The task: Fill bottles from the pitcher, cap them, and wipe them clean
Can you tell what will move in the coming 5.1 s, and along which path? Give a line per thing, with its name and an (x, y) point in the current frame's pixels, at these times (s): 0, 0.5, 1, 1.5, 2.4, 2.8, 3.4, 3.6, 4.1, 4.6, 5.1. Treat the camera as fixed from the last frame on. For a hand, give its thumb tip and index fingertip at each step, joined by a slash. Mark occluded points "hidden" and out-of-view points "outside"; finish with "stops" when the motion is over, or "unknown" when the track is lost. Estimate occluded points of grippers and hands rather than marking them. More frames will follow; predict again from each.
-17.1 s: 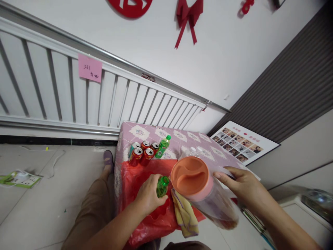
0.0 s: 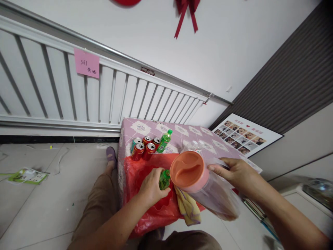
clear pitcher with orange lid: (204, 185) (205, 185) (204, 185) (204, 185) (204, 185) (204, 185) (204, 185) (204, 185) (199, 189) (201, 178) (190, 156)
right hand: (206, 164)/(216, 173) (206, 165)/(216, 175) (206, 166)/(218, 175) (206, 166)/(217, 174) (205, 166)/(217, 175) (204, 166)/(218, 175) (204, 167)/(216, 175) (204, 166)/(216, 174) (207, 169)/(219, 181) (227, 164)/(230, 180) (211, 156)/(206, 166)

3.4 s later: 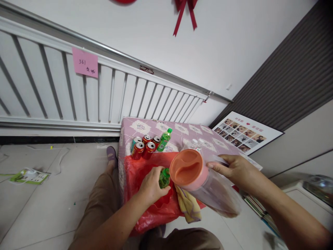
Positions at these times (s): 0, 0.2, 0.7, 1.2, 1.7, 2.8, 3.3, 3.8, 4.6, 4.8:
clear pitcher with orange lid: (204, 183) (204, 183) (199, 186) (201, 175) (190, 155) (178, 152) stops
open green plastic bottle: (164, 178) (165, 178) (164, 179) (162, 180) (161, 182) (159, 182) (159, 182) (161, 181) stops
green bottle cap: hidden hidden hidden hidden (196, 190) (196, 190) (197, 191) (197, 191) (208, 186) (199, 188)
left hand: (168, 187)/(165, 170) (167, 187)/(165, 170) (167, 187)/(165, 169) (165, 186)/(164, 170) (163, 187)/(162, 171) (162, 186)/(159, 170) (162, 185)/(158, 171) (165, 186)/(162, 171) stops
right hand: (204, 164)/(216, 172) (204, 163)/(216, 172) (207, 166)/(219, 179) (227, 161)/(230, 177) (211, 154)/(206, 163) (201, 166)/(198, 165) (195, 189)/(195, 186) (193, 191)/(191, 188) (202, 186)/(203, 182) (194, 189)/(194, 186)

